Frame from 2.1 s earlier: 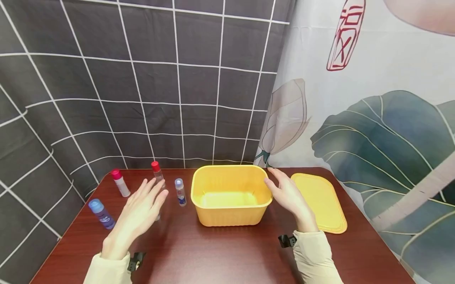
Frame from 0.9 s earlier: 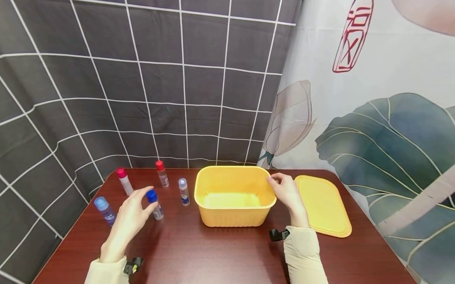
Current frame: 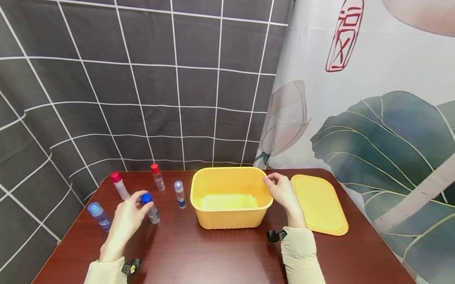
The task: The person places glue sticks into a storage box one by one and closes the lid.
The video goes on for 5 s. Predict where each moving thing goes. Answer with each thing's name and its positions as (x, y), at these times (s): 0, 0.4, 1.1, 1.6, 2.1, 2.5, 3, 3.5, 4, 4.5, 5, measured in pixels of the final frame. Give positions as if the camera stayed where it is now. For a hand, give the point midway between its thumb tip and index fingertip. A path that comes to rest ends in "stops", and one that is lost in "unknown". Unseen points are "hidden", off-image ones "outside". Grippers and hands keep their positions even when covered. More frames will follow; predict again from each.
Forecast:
glue stick with dark blue cap: (151, 209) (151, 209) (157, 200) (167, 186) (199, 173) (225, 171) (242, 175) (245, 182) (249, 187) stops
left hand: (150, 199) (151, 199) (157, 189) (169, 175) (202, 163) (231, 161) (251, 167) (254, 176) (256, 181) stops

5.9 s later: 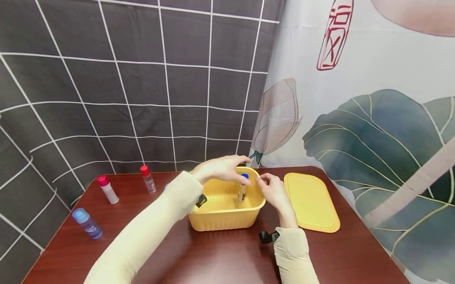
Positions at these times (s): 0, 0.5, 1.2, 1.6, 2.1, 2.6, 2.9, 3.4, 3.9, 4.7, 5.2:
glue stick with clear whitish cap: (172, 196) (172, 196) (172, 196) (172, 196) (172, 196) (172, 196) (172, 196) (172, 197) (172, 198) (171, 192) (171, 184)
left hand: (253, 172) (228, 163) (178, 180) (171, 184) (171, 185) (173, 187) (175, 189) (176, 190) (175, 190) (174, 185) (171, 179)

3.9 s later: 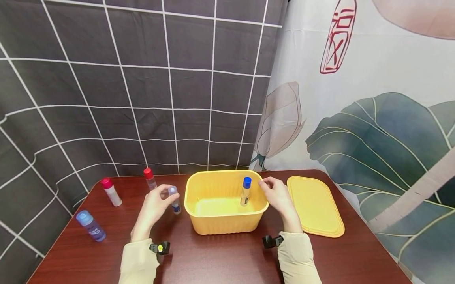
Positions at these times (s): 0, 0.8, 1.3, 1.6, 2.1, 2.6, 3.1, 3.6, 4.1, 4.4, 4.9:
glue stick with clear whitish cap: (175, 200) (174, 195) (173, 188) (172, 185) (174, 185) (185, 185) (205, 182) (222, 179) (227, 179) (229, 184) (234, 191)
left hand: (178, 193) (177, 188) (174, 181) (171, 179) (173, 179) (186, 180) (211, 175) (231, 173) (236, 173) (236, 178) (240, 182)

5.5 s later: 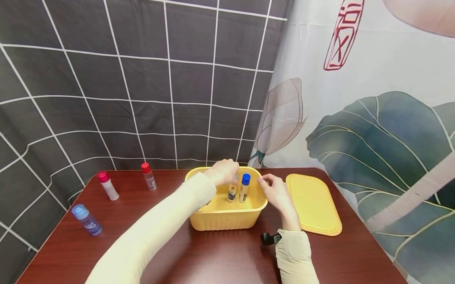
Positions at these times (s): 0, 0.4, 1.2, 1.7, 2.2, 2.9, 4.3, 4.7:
left hand: (239, 181) (239, 181) (241, 181) (237, 173) (214, 176) (180, 186) (106, 188) (91, 193)

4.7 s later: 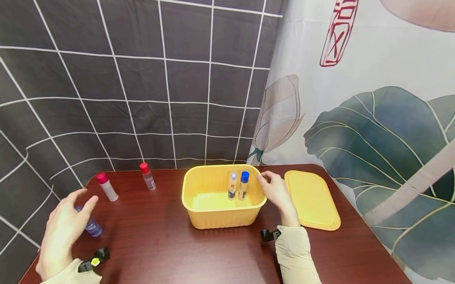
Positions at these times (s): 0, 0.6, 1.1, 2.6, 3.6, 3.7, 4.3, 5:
translucent light blue glue stick: (90, 225) (85, 222) (86, 223) (101, 208) (144, 187) (146, 183) (189, 170) (210, 176)
left hand: (90, 195) (84, 202) (83, 208) (97, 198) (142, 175) (145, 172) (193, 159) (218, 168)

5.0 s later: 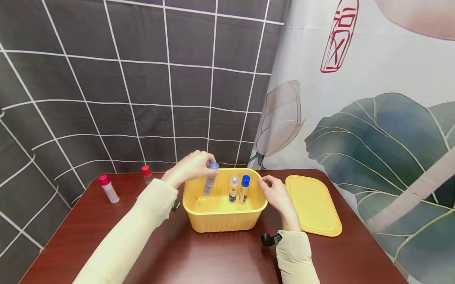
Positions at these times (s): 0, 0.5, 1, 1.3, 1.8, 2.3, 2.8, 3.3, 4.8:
translucent light blue glue stick: (211, 178) (221, 186) (224, 190) stops
left hand: (219, 171) (227, 181) (229, 183) (229, 183) (229, 183) (229, 184) (230, 178) (216, 170) (160, 173)

